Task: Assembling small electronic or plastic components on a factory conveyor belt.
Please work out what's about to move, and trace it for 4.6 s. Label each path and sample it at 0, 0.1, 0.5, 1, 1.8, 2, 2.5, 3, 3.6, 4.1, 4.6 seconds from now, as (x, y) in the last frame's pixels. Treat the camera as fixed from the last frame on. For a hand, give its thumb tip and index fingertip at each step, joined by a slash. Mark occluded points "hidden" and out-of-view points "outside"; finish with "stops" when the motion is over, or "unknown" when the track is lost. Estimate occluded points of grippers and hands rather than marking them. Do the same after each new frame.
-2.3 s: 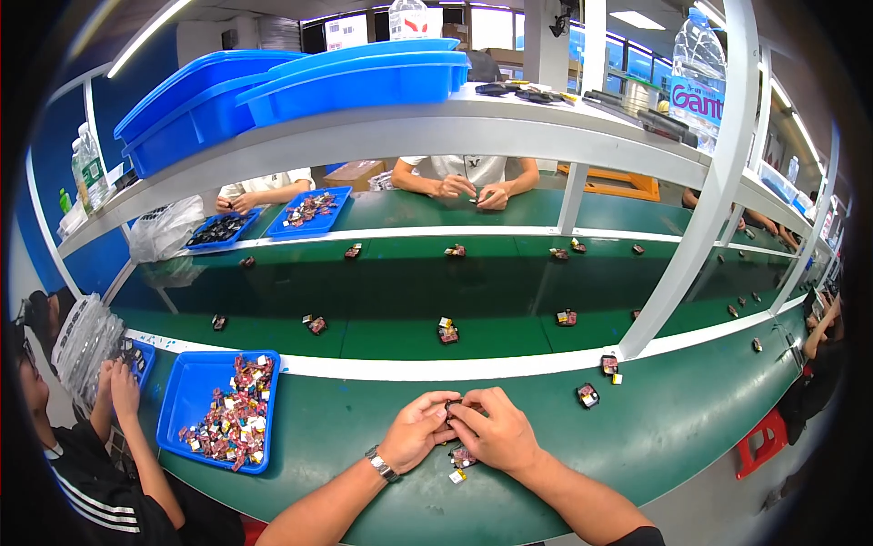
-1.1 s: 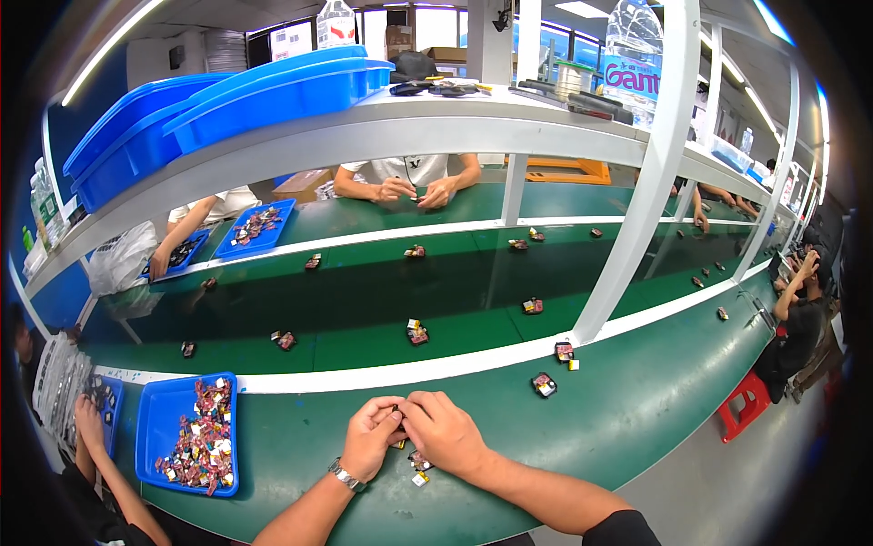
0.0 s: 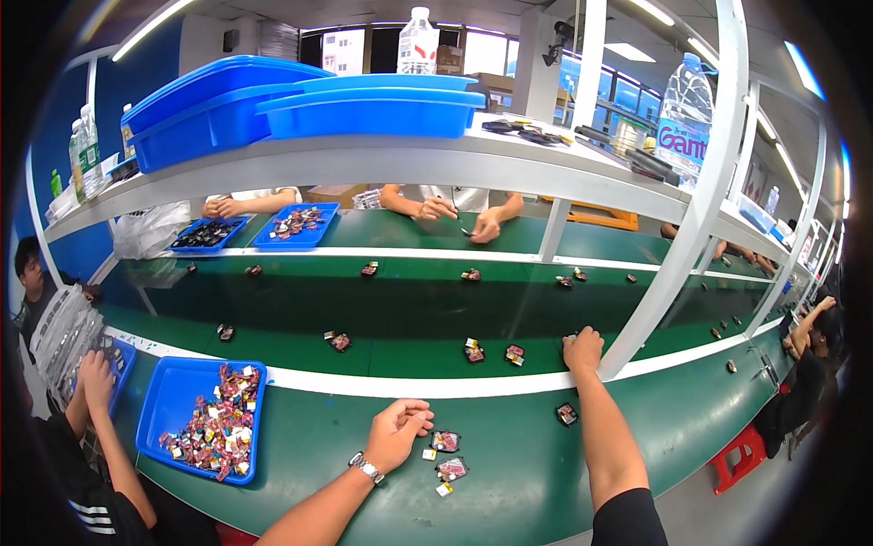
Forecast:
small black module with red circuit board: (572, 339) (578, 340) (458, 411) (444, 433) (446, 428) (449, 428) (450, 434) (450, 430) stops
left hand: (422, 414)/(427, 408) (424, 413)/(429, 407) (419, 406)/(437, 415) (432, 424)/(445, 422) (438, 433)/(446, 411) (434, 431)/(446, 412) (440, 434)/(448, 422) (430, 428)/(444, 419) stops
right hand: (567, 342)/(586, 334) (570, 343)/(589, 334) (461, 432)/(465, 385) (448, 449)/(437, 419) (450, 439)/(450, 429) (451, 437)/(448, 428) (450, 444)/(449, 438) (449, 443)/(449, 434) (449, 443)/(448, 435) (447, 442)/(442, 430) (448, 441)/(443, 429)

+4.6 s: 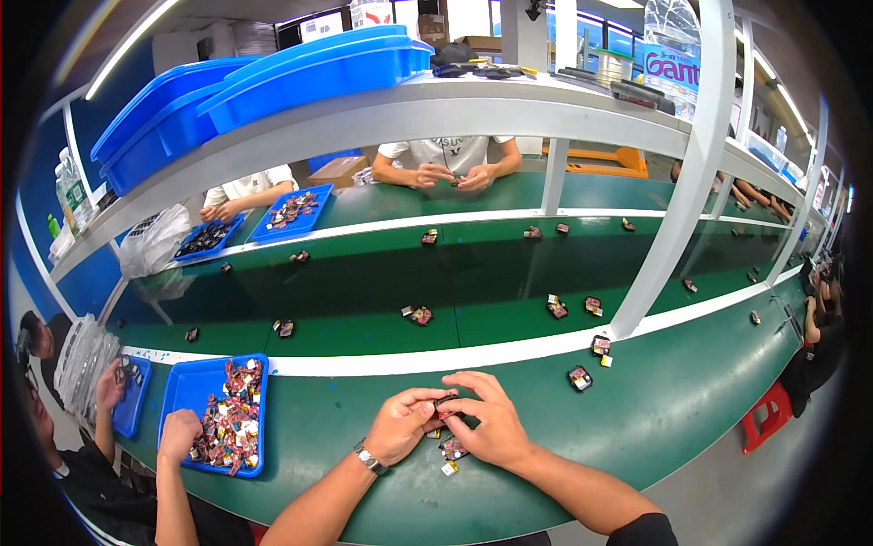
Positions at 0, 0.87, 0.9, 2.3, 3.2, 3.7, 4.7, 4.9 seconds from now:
small black module with red circuit board: (445, 405) (441, 403) (441, 404) (562, 306) stops
small black module with red circuit board: (557, 308) (557, 308) (557, 308) (583, 294) (444, 402) (437, 406) stops
left hand: (429, 403)/(443, 394) (434, 401)/(446, 392) (435, 401)/(447, 392) (425, 387)/(434, 378) (439, 399)/(451, 385) (432, 400)/(441, 386) (436, 421)/(444, 396) (434, 423)/(442, 397)
right hand: (451, 418)/(443, 406) (451, 415)/(447, 406) (452, 414)/(449, 406) (578, 303)/(591, 288) (450, 403)/(450, 389) (452, 409)/(443, 398) (450, 418)/(448, 412) (447, 422)/(446, 416)

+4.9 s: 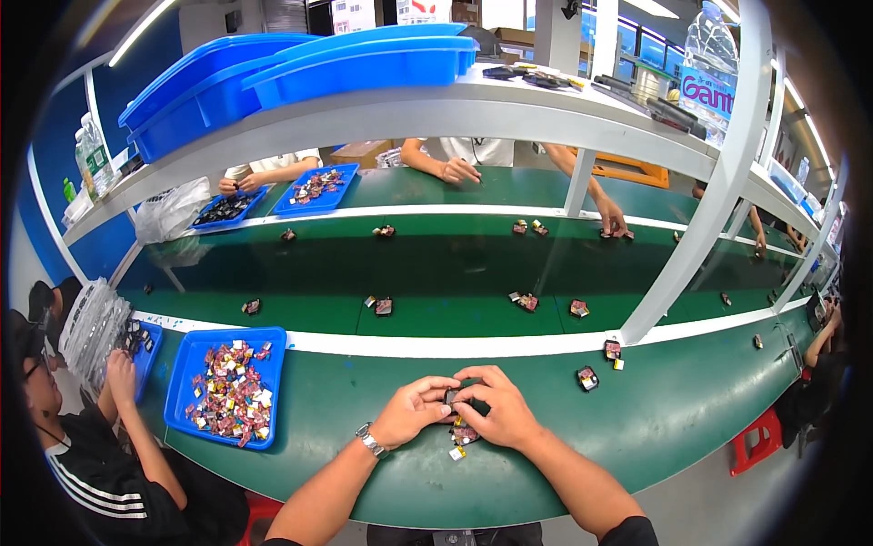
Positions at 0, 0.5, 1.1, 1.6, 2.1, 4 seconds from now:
small black module with red circuit board: (453, 397) (454, 398) (454, 394) (456, 395) (460, 391) (540, 307)
small black module with red circuit board: (527, 302) (527, 302) (527, 302) (527, 302) (527, 302) (587, 299)
left hand: (447, 407)/(457, 384) (441, 397)/(452, 382) (440, 396)/(453, 383) (440, 397)/(451, 385) (436, 395)/(448, 383) (430, 380)/(439, 366)
right hand: (459, 408)/(459, 402) (457, 407)/(455, 397) (454, 407)/(450, 396) (455, 409)/(449, 397) (454, 408)/(448, 397) (581, 305)/(597, 288)

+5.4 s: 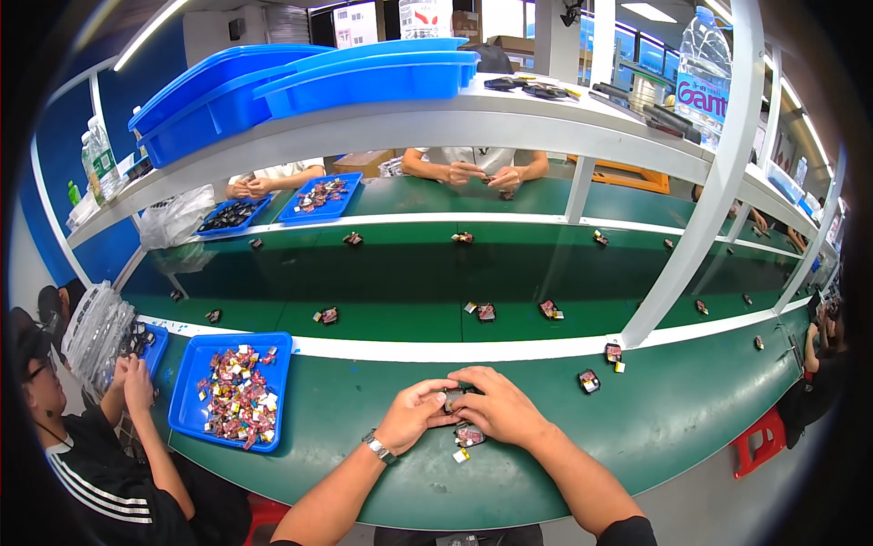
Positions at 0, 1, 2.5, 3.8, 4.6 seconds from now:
small black module with red circuit board: (454, 401) (457, 400) (454, 397) (497, 317) (512, 317)
small black module with red circuit board: (484, 311) (484, 311) (484, 311) (484, 311) (493, 365)
left hand: (444, 397)/(455, 384) (442, 398)/(458, 386) (442, 395)/(454, 383) (436, 385)/(443, 368) (436, 383)/(453, 386)
right hand: (461, 414)/(460, 405) (460, 409)/(458, 401) (461, 406)/(462, 397) (488, 322)/(496, 313) (499, 374)/(503, 346)

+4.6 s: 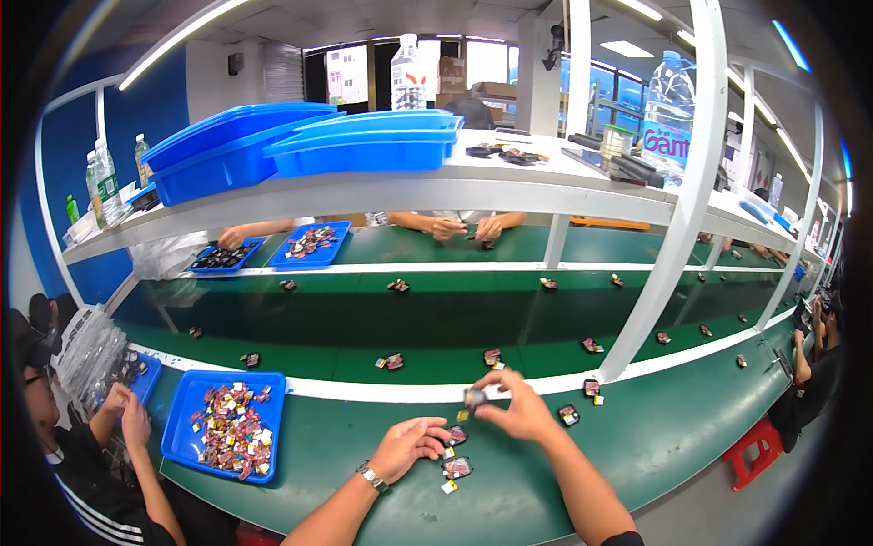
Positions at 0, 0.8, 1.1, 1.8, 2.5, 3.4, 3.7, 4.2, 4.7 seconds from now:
small black module with red circuit board: (492, 358) (503, 355) (510, 355) (557, 348) stops
small black module with red circuit board: (475, 397) (430, 435) (433, 434) (442, 432) (450, 428) (452, 428) (448, 428) stops
left hand: (423, 421)/(439, 424) (427, 427)/(446, 427) (431, 427)/(450, 428) (434, 434)/(442, 421) (439, 445)/(446, 425) (434, 435)/(440, 424) stops
right hand: (483, 410)/(485, 384) (497, 365)/(511, 351) (505, 365)/(516, 351) (467, 442)/(450, 436) (449, 446)/(450, 440) (447, 444)/(445, 437) stops

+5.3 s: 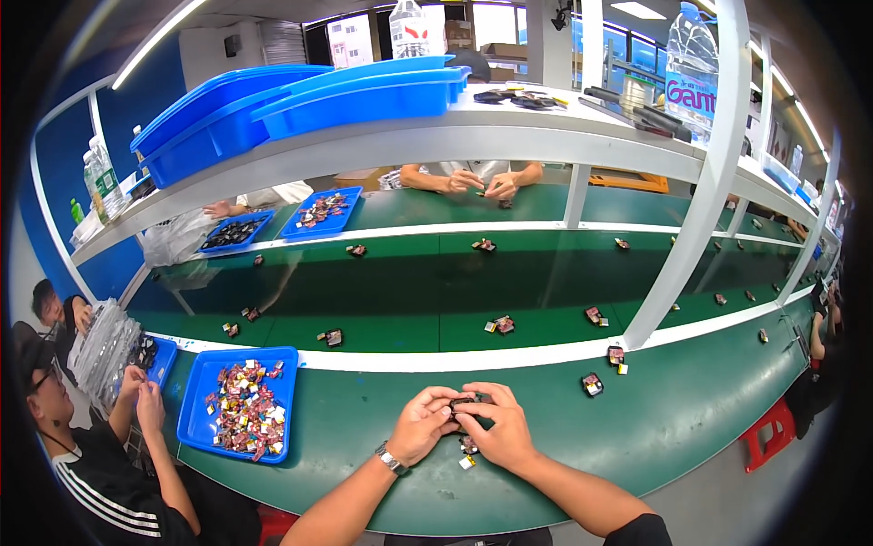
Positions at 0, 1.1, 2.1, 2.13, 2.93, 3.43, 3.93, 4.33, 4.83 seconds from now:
small black module with red circuit board: (462, 404) (466, 405) (463, 412) (464, 412) (467, 409) (469, 408) (500, 339) stops
small black module with red circuit board: (503, 325) (503, 325) (503, 325) (503, 325) (503, 325) (503, 325) (561, 323) (580, 322) (469, 422)
left hand: (448, 409)/(455, 395) (446, 410)/(451, 396) (453, 412)/(459, 398) (455, 413)/(460, 399) (457, 415)/(461, 402) (459, 415)/(460, 398) (435, 402)/(439, 390) (446, 400)/(453, 393) (450, 392)/(472, 409)
right hand: (464, 417)/(458, 406) (465, 418)/(459, 407) (474, 416)/(473, 406) (475, 416)/(473, 406) (469, 409)/(470, 401) (469, 410)/(469, 401) (524, 324)/(534, 308) (576, 327)/(588, 310) (482, 423)/(468, 383)

